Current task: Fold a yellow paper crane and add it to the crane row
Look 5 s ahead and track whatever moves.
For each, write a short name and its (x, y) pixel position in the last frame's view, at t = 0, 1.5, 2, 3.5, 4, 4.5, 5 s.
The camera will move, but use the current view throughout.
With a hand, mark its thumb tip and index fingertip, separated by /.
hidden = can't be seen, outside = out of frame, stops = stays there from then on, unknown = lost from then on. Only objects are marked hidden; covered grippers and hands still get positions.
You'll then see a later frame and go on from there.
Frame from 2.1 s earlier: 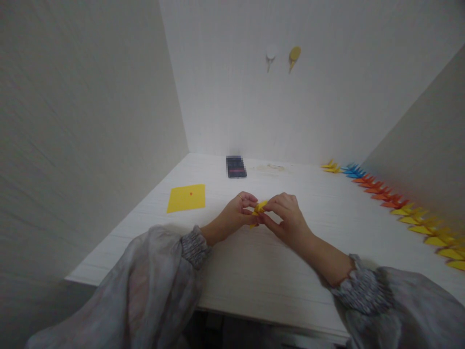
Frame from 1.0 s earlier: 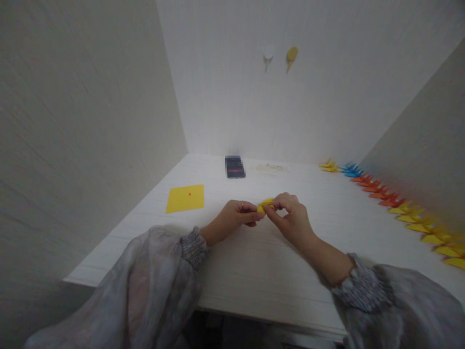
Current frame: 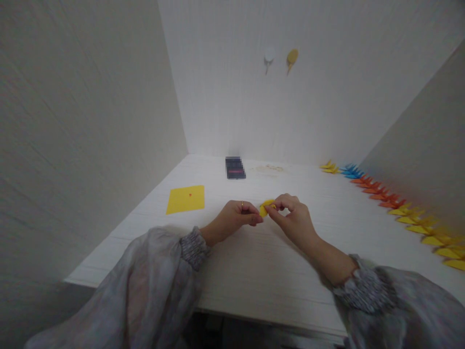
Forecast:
left hand: (265, 219)/(260, 219) (261, 217)/(263, 211) (260, 212)/(260, 207) (260, 210)/(256, 214) (259, 208)/(256, 213) (259, 208)/(257, 215) (260, 212)/(258, 217)
right hand: (269, 206)/(275, 214) (270, 208)/(265, 209) (270, 209)/(264, 197) (269, 209)/(271, 218) (270, 208)/(268, 214) (269, 207)/(265, 214) (268, 210)/(266, 217)

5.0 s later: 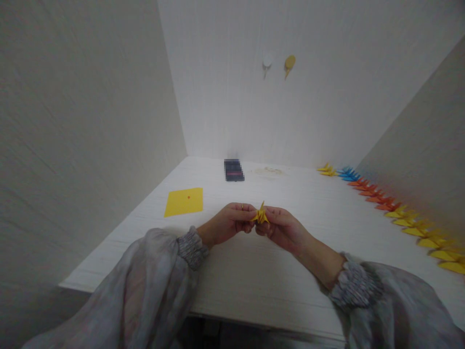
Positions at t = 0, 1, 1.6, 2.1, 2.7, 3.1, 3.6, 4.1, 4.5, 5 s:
yellow paper crane: (260, 215) (259, 212) (259, 206) (263, 205) (262, 203) (264, 203) (263, 204) (266, 202) (260, 208) (256, 204)
left hand: (258, 213)/(255, 219) (255, 210)/(254, 217) (250, 203)/(250, 209) (248, 202)/(247, 213) (247, 201)/(244, 211) (244, 197)/(246, 212) (248, 204)/(244, 215) (245, 198)/(248, 211) (253, 206)/(256, 197) (255, 208)/(248, 196)
right hand: (265, 212)/(263, 218) (266, 209)/(262, 217) (270, 204)/(275, 216) (274, 204)/(279, 217) (275, 201)/(281, 215) (276, 202)/(282, 214) (275, 200)/(282, 213) (277, 199)/(283, 213) (273, 202)/(279, 215) (264, 207)/(267, 206)

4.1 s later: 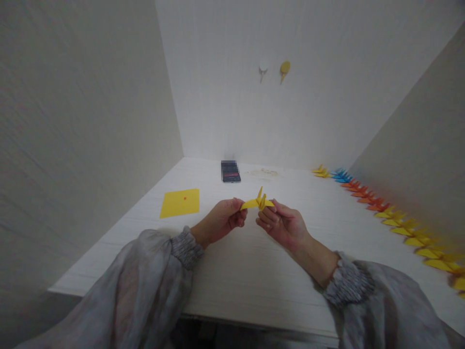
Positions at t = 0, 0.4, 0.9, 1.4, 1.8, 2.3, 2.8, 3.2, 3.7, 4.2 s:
yellow paper crane: (261, 203) (255, 208) (251, 204) (254, 203) (264, 196) (326, 186) (325, 181) (324, 178) stops
left hand: (240, 199)/(243, 212) (248, 206)/(251, 197) (250, 209)/(244, 197) (250, 207)/(244, 197) (252, 203)/(246, 194) (256, 206)/(252, 202) (260, 207)/(257, 205) stops
right hand: (271, 200)/(277, 213) (268, 203)/(273, 215) (258, 208)/(262, 207) (260, 207)/(261, 209) (271, 197)/(271, 199) (334, 187)/(333, 189) unknown

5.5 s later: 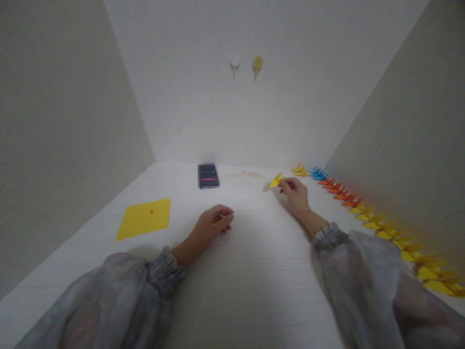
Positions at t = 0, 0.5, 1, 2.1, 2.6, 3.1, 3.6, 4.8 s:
yellow paper crane: (275, 181) (237, 211) (241, 210) (237, 218) (234, 230) (233, 232) (238, 216) (241, 211)
left hand: (236, 216)/(233, 215) (234, 219)/(233, 227) (236, 216)/(234, 224) (227, 208)/(229, 216) (227, 217)/(232, 212) (230, 220)/(233, 220) (230, 211)/(227, 206) (233, 213)/(227, 206)
right hand: (283, 182)/(282, 183) (244, 216)/(242, 217) (245, 217)/(245, 219) (245, 219)/(243, 220) (243, 228)/(239, 233) (241, 230)/(237, 235) (244, 219)/(243, 222) (247, 215)/(247, 218)

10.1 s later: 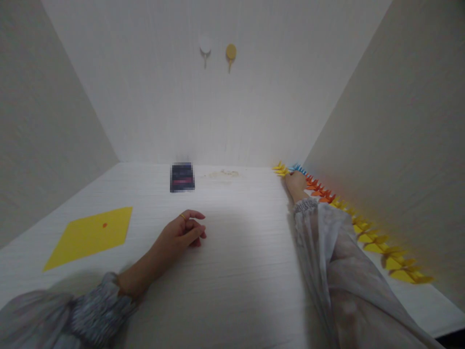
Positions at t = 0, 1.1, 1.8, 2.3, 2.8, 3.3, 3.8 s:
left hand: (206, 226)/(203, 219) (206, 226)/(204, 220) (205, 227)/(203, 220) (206, 227)/(203, 220) (206, 226)/(203, 220) (203, 225)/(202, 218) (161, 224)/(159, 208)

